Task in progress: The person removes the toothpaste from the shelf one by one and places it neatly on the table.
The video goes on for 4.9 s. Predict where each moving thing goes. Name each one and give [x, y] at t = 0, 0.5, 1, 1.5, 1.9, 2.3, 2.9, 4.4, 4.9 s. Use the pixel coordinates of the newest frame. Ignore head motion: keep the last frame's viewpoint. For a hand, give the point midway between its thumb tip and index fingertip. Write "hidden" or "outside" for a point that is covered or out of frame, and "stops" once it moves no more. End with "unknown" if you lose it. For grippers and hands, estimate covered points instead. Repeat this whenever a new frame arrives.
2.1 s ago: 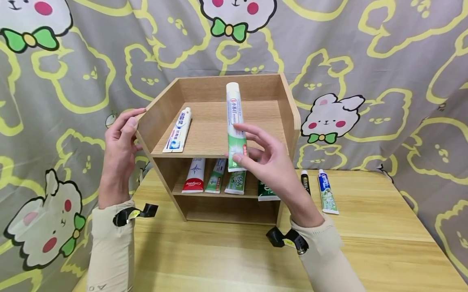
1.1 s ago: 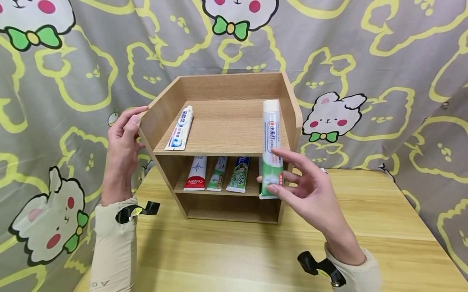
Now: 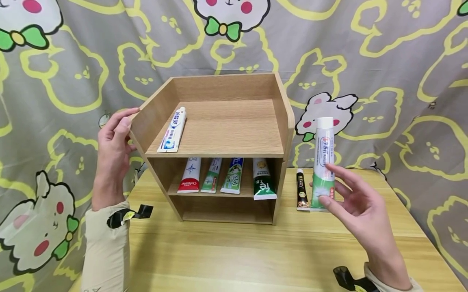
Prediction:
white and light green toothpaste tube: [324, 164] [343, 159] [363, 158] [360, 159] [357, 164] [354, 169] [351, 178] [342, 191] [340, 190]
right hand: [330, 188] [342, 180] [358, 172] [361, 170] [360, 174] [356, 177] [352, 186] [343, 195] [341, 195]

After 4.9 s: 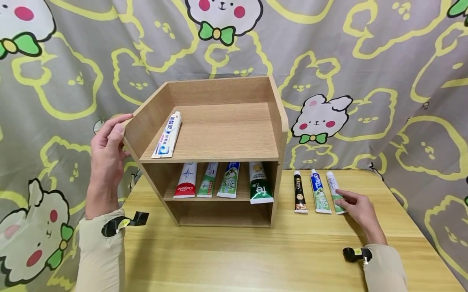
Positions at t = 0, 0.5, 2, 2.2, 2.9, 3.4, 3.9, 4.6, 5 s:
white and light green toothpaste tube: [336, 192] [336, 192] [344, 198] stops
right hand: [338, 196] [342, 199] [351, 180] [352, 176] [346, 176] [318, 189] [271, 197] [215, 174] [191, 156]

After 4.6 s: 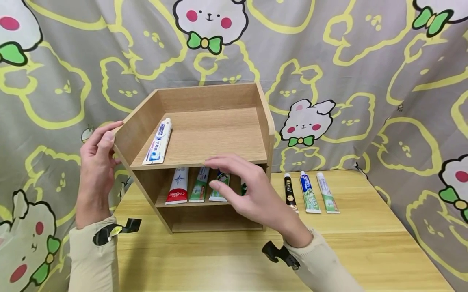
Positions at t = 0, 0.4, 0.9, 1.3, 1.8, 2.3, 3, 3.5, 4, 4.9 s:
white and blue toothpaste tube: [159, 142] [159, 142] [159, 142] [159, 142] [157, 141] [159, 140] [165, 133] [175, 135] [181, 147] [204, 164]
right hand: [206, 175] [183, 160] [160, 150] [146, 149] [148, 150] [152, 147] [160, 141] [167, 148] [175, 164] [201, 186]

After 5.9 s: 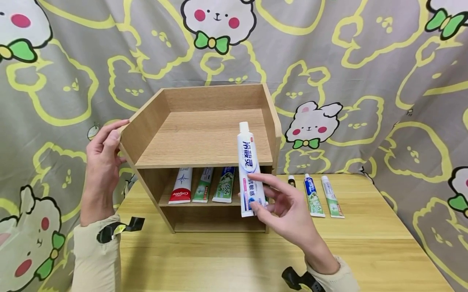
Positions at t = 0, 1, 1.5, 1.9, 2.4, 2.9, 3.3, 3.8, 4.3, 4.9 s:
white and blue toothpaste tube: [249, 170] [293, 165] [313, 169] [323, 164] [338, 160] [347, 163] [352, 168] [354, 177] [352, 187] [347, 193]
right hand: [253, 194] [297, 190] [318, 191] [326, 185] [344, 175] [356, 177] [359, 180] [359, 186] [356, 194] [354, 199]

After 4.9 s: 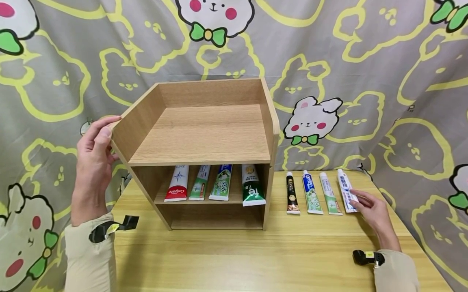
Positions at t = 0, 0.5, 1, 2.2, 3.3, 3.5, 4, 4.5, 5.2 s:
right hand: [353, 197] [350, 198] [352, 200] [353, 194] [341, 182] [338, 182] [310, 194] [280, 201] [241, 200]

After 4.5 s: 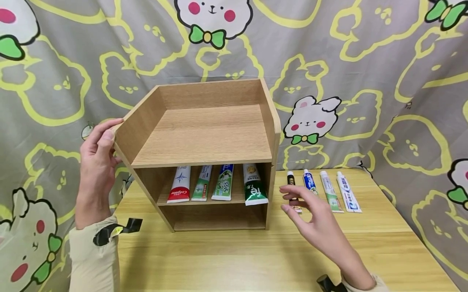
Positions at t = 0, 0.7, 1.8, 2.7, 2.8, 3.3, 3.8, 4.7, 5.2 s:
white and dark green toothpaste tube: [254, 182] [254, 182] [243, 183] [243, 196] [244, 196] [244, 199] [241, 206] [239, 216] [253, 209]
right hand: [282, 199] [244, 199] [236, 193] [241, 204] [243, 203] [244, 207] [242, 218] [245, 233] [261, 228]

